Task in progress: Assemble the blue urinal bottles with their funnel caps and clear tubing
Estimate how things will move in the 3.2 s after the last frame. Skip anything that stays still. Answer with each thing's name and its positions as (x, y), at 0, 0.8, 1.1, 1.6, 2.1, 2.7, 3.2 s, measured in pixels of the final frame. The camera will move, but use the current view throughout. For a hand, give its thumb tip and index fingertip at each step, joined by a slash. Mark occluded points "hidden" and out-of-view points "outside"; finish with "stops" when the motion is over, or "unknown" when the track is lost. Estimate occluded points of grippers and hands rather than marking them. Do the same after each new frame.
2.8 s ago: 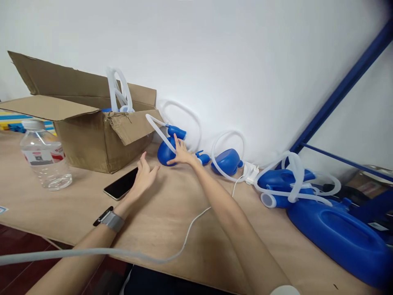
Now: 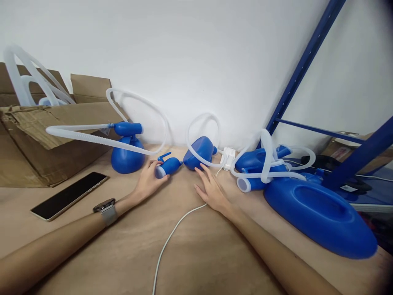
blue funnel cup: (168, 166) (176, 192) (176, 193) (179, 201) (179, 196) stops
translucent lid with strap: (160, 172) (163, 195) (161, 195) (134, 164) (137, 175) (141, 190) (141, 190)
white plastic ring: hidden hidden hidden (169, 207) (167, 199) (161, 201) (156, 191)
left hand: (167, 174)/(164, 163) (170, 205)/(168, 179) (162, 204)/(168, 180) (135, 162)/(137, 171) (160, 199)/(161, 192) (160, 204)/(153, 211) (161, 194)/(165, 187)
right hand: (197, 184)/(194, 167) (177, 199)/(177, 179) (178, 202)/(175, 180) (179, 207)/(175, 186) (180, 202)/(177, 182) (178, 205)/(172, 184) (189, 197)/(178, 177)

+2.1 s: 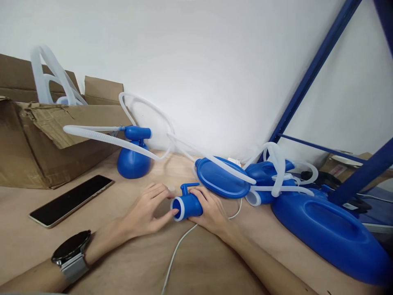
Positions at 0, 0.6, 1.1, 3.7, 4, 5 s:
blue funnel cup: (188, 206) (187, 207) (189, 205) (220, 193) (217, 197) (250, 242)
translucent lid with strap: (140, 186) (134, 218) stops
white plastic ring: (177, 209) (174, 210) (168, 200) hidden hidden hidden
left hand: (173, 208)/(174, 201) (174, 214)/(166, 221) (173, 203)/(176, 195) (197, 200)/(199, 188) (194, 202)/(195, 197) (193, 205)/(176, 208)
right hand: (189, 213)/(187, 191) (186, 215)/(182, 192) (198, 207)/(188, 185) (218, 198)/(209, 174) (207, 204)/(206, 179) (244, 279)/(217, 224)

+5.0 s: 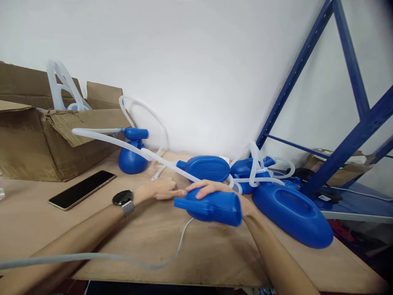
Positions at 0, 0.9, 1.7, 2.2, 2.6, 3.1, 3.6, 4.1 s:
blue urinal bottle: (207, 169) (207, 169) (204, 170) (203, 170) (200, 162) (198, 167) (198, 174) (199, 175)
blue funnel cup: (212, 206) (175, 193) stops
clear corrugated tube: (184, 173) (184, 173) (184, 173) (184, 173) (184, 173) (184, 173) (184, 173) (177, 185)
left hand: (183, 194)/(169, 196) (163, 177)/(161, 170) (128, 147)/(150, 155) (148, 154)/(160, 161) (160, 169)/(164, 171) (159, 176)/(161, 179) (186, 155)/(192, 150) (189, 155)/(186, 155)
right hand: (210, 233)/(193, 198) (196, 193)/(186, 174) (202, 157)/(207, 157) (205, 160)/(211, 157) (200, 171)/(204, 162) (201, 158)/(205, 151) (204, 167)/(201, 157) (206, 168)/(202, 158)

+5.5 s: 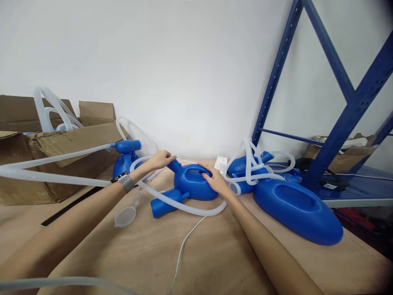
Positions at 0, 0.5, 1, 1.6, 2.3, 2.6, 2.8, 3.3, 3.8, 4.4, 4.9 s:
blue urinal bottle: (195, 182) (195, 183) (196, 182) (197, 179) (222, 163) (208, 181) (202, 182) (196, 181) (196, 189) (198, 193) (197, 193)
white plastic ring: (143, 199) (143, 199) (143, 199) (143, 199) (143, 199) (143, 199) (143, 199) (150, 180) (155, 166) (167, 177) (166, 177)
clear corrugated tube: (170, 202) (170, 207) (169, 214) (172, 216) (168, 162) (164, 154) (166, 164) (176, 159) stops
left hand: (177, 156)/(168, 163) (172, 156)/(164, 165) (163, 181)/(150, 187) (164, 195)/(164, 193) (165, 158)/(164, 158) (167, 169)/(169, 169) (161, 174)/(166, 166) (155, 196)/(158, 197) (161, 168)/(164, 160) (171, 186)/(172, 171) (179, 149)/(185, 171)
right hand: (204, 173)/(196, 163) (205, 175)/(196, 164) (205, 174)/(197, 163) (205, 171)/(201, 161) (239, 152)/(243, 138) (216, 165)/(214, 154) (207, 170)/(205, 161) (201, 171)/(201, 162) (205, 177)/(201, 169) (203, 181)/(199, 174) (203, 181)/(198, 172)

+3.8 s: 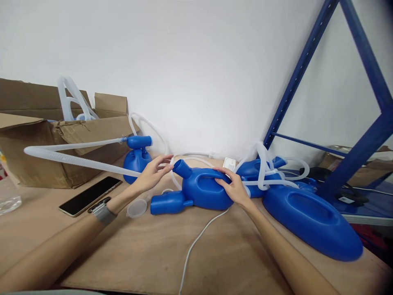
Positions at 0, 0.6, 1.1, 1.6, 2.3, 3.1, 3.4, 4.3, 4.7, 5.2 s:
blue urinal bottle: (206, 188) (208, 193) (207, 193) (207, 193) (201, 172) stops
blue funnel cup: (168, 202) (168, 202) (168, 202) (168, 202) (164, 203) (192, 184) (191, 190) (191, 200) (191, 205) (185, 201)
white plastic ring: (171, 162) (181, 174) (181, 174) (180, 174) (173, 185) (166, 195) (167, 193) (175, 195) (177, 201) (171, 195)
left hand: (174, 165)/(175, 157) (183, 183)/(184, 168) (194, 147)/(196, 169) (186, 154)/(204, 167) (157, 221)/(168, 192) (173, 179)/(176, 176) (171, 195)/(173, 186) (178, 203)/(181, 187) (179, 212)/(184, 191) (173, 172)/(187, 183)
right hand: (216, 177)/(212, 169) (215, 182)/(210, 174) (214, 181)/(209, 172) (213, 183)/(208, 174) (202, 162)/(200, 156) (190, 198)/(194, 175) (192, 200)/(192, 178) (191, 211)/(188, 187) (190, 218)/(187, 191) (184, 214)/(184, 188)

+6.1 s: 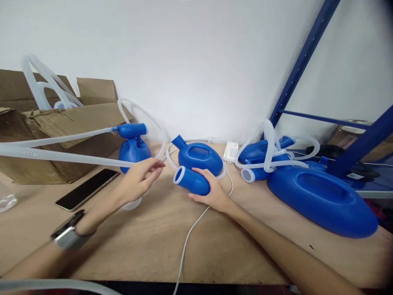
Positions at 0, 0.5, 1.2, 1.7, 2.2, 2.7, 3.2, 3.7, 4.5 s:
blue funnel cup: (192, 181) (205, 169) (202, 188) (202, 194) (202, 201) (195, 175) (196, 178) (199, 180) (203, 178)
translucent lid with strap: (131, 203) (161, 190) (201, 165) (215, 185) (200, 185) (199, 167) (202, 171) (206, 175) hidden
white plastic ring: (179, 175) (200, 154) hidden hidden hidden hidden hidden hidden hidden
left hand: (163, 169)/(167, 168) (166, 195)/(169, 185) (206, 166)/(211, 160) (196, 185)/(223, 162) (214, 181)/(215, 182) (200, 154)/(196, 166) (207, 168)/(199, 175) (206, 169)/(197, 175) (202, 175)/(210, 161)
right hand: (188, 195)/(191, 168) (210, 170)/(199, 167) (207, 173)/(189, 194) unknown

